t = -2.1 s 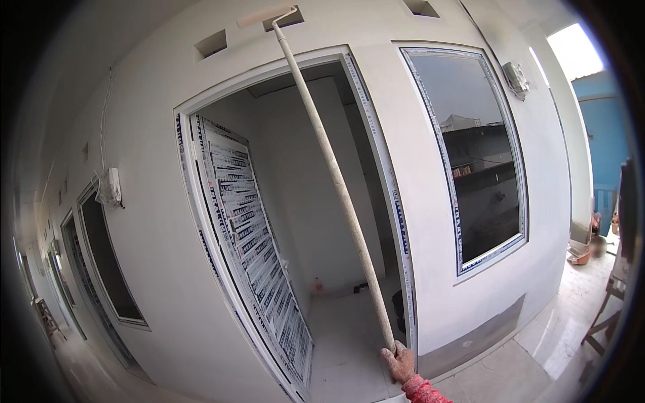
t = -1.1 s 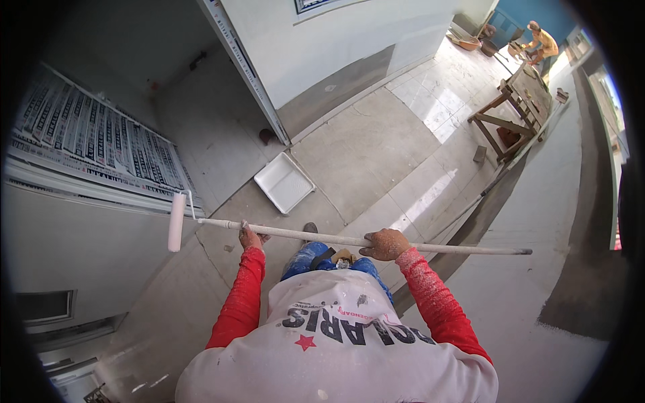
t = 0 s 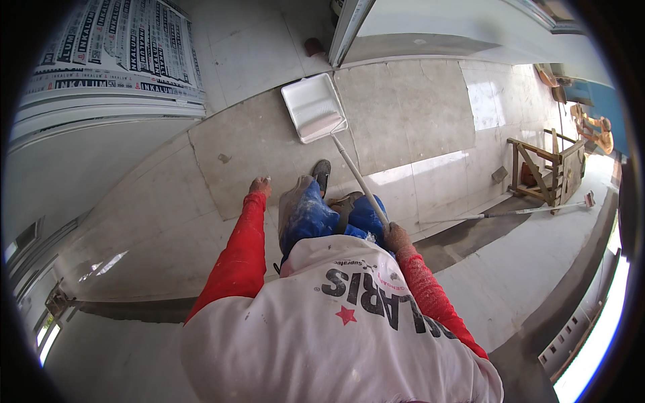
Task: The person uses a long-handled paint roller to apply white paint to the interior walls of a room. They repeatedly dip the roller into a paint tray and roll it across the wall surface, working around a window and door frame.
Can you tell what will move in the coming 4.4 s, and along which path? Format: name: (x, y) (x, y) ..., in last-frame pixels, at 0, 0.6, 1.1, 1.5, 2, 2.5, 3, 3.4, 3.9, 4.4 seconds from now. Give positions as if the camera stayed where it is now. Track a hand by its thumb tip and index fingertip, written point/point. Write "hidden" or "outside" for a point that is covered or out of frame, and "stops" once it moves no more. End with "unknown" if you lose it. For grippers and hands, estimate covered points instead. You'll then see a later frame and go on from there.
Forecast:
long-handled paint roller: (355, 173) (347, 151) (354, 164) (358, 168) (351, 158) (353, 164) (355, 172) (371, 167) (344, 111) hidden
left hand: (269, 176)/(267, 182) (276, 183)/(274, 185) (271, 181)/(266, 180) (280, 180)/(278, 182) (271, 181)/(268, 181) (274, 189)/(274, 187) (260, 189)/(262, 189) (316, 149)/(317, 153) (342, 94)/(339, 94) unknown
right hand: (383, 225)/(387, 228) (370, 189)/(377, 193) (380, 211)/(385, 214) (381, 212)/(386, 214) (371, 198)/(375, 202) (378, 213)/(384, 216) (378, 226)/(387, 224) (400, 227)/(410, 220) (455, 217)/(459, 206) (430, 187)/(428, 182)

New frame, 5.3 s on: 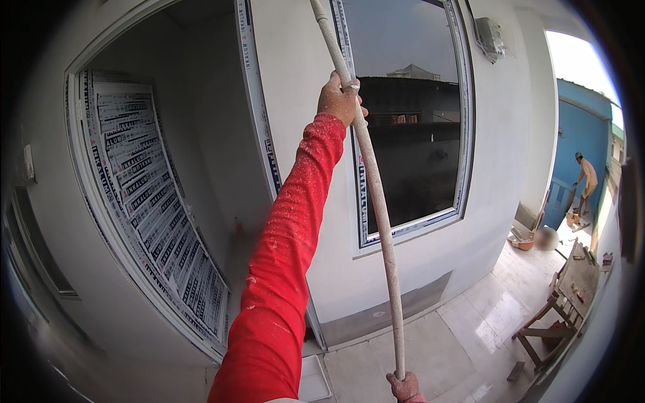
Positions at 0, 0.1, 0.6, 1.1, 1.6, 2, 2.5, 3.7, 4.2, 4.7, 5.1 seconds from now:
long-handled paint roller: (369, 161) (373, 182) (361, 265) (346, 185) (351, 176) (355, 255) (337, 357) (340, 385) (328, 351) (308, 266) (310, 179)
left hand: (356, 82)/(354, 81) (365, 116)/(359, 110) (377, 265)/(364, 246) (337, 110)/(334, 105) (332, 72)/(329, 83) (368, 255)/(364, 258) (359, 367)/(356, 369) (367, 400)/outside (359, 372)/(357, 375) (335, 282)/(331, 287) (313, 115)/(308, 126)
right hand: (388, 375)/(395, 378) (392, 388)/(394, 385) outside (374, 397)/(378, 394) (377, 361)/(382, 365) (384, 384)/(390, 389) outside outside outside outside (336, 346)/(336, 354)

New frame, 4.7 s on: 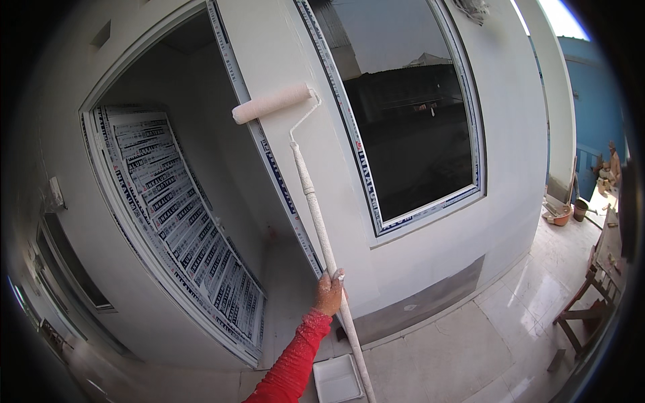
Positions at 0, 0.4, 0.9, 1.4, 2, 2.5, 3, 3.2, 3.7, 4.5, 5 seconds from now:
long-handled paint roller: (329, 257) (306, 166) (327, 111) (340, 193) (325, 98) (368, 238) (369, 354) (372, 370) (372, 386) (366, 376) (352, 327)
left hand: (347, 268)/(346, 275) (300, 107)/(300, 118) (305, 52)/(297, 50) (349, 209)/(324, 184) (308, 42)/(285, 33) (385, 258)/(365, 240) (401, 377)/(393, 369) (406, 391)/(400, 386) outside (403, 402)/(399, 402) (387, 360)/(380, 351)
right hand: outside (352, 337)/(354, 346) (387, 278)/(391, 297) (377, 376)/(383, 381) (373, 251)/(380, 265) (410, 386)/(418, 389) outside outside outside outside outside

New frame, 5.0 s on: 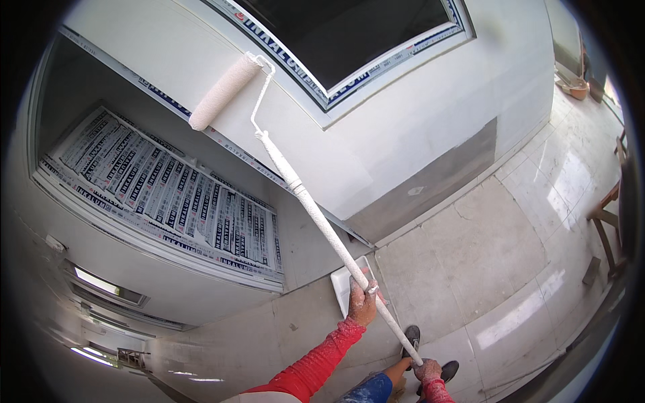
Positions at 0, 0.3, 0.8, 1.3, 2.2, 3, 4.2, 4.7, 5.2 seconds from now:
long-handled paint roller: (333, 240) (284, 164) (171, 89) (109, 38) hidden outside hidden hidden outside
left hand: (372, 283)/(364, 270) (302, 210)/(283, 191) (123, 57)/(125, 59) (257, 260)/(257, 254) (284, 242)/(286, 242) (289, 244)/(290, 245) (289, 251)/(292, 251) (286, 252)/(290, 252) (284, 254)/(288, 255)
right hand: (409, 365)/(419, 366) (411, 368)/(418, 364) (363, 334)/(372, 325) (187, 163)/(216, 162) unknown

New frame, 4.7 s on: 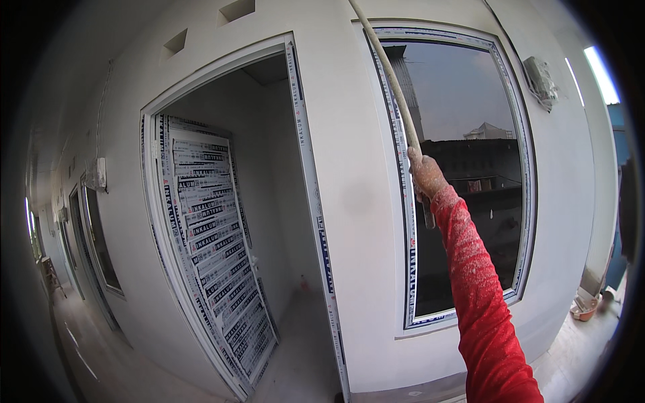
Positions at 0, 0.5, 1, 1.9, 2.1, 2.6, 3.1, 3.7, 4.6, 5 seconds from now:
long-handled paint roller: (381, 55) (403, 178) (418, 140) (296, 5) (320, 79) (373, 186) (383, 175) (280, 17) (366, 191) (357, 283)
left hand: (309, 395)/(307, 395) (306, 396)/(305, 396) (303, 397)/(301, 397) outside outside outside outside outside (320, 361)/(326, 351) (351, 288)/(357, 278)
right hand: (410, 148)/(411, 171) (416, 371)/(418, 365) (453, 349)/(446, 348) (324, 79)/(326, 94) (342, 194)/(347, 208) (377, 393)/(384, 390) (399, 363)/(400, 368) (333, 93)/(341, 115) (378, 381)/(379, 387) outside

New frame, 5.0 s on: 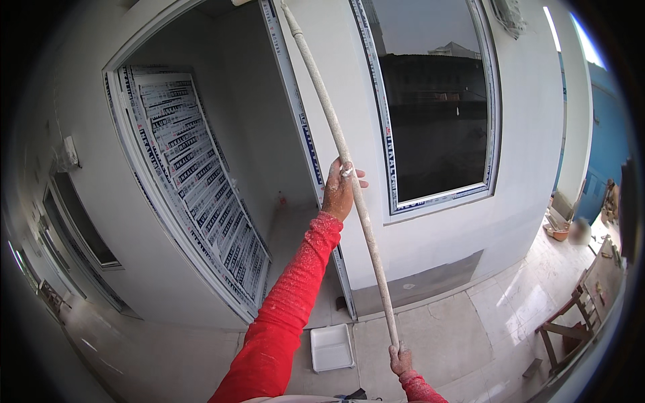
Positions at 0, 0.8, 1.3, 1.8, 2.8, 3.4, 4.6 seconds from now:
long-handled paint roller: (348, 166) (374, 207) (373, 114) (379, 184) (361, 356) (329, 368) (344, 396)
left hand: (346, 164)/(349, 158) (401, 241)/(399, 244) (361, 47)/(363, 60) (392, 187)/(389, 195) (390, 387)/(389, 389) (384, 396)/(384, 397) (351, 396)/outside
right hand: (388, 347)/(394, 348) (392, 396)/(399, 398) (396, 304)/(405, 314) (396, 363)/(402, 370) outside outside outside

